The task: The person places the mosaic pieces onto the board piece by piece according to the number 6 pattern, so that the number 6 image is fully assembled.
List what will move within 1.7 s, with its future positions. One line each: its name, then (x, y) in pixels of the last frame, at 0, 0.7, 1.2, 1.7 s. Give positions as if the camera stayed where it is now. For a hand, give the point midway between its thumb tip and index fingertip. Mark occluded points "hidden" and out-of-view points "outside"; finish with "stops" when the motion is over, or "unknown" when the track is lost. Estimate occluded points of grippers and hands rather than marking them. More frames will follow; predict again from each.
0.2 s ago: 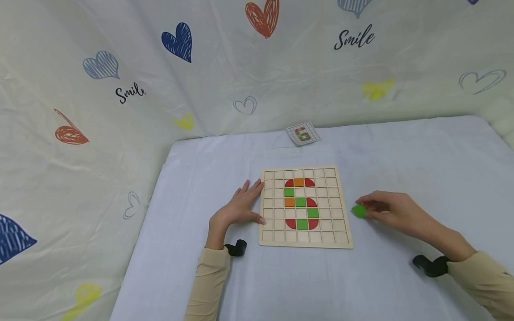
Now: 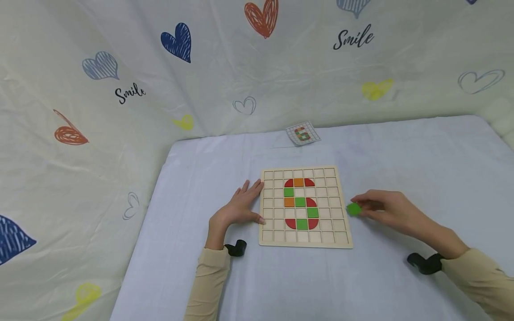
green square mosaic piece: (353, 209) (328, 208) (312, 211) (299, 210)
right hand: (365, 210) (340, 211) (321, 211) (306, 213)

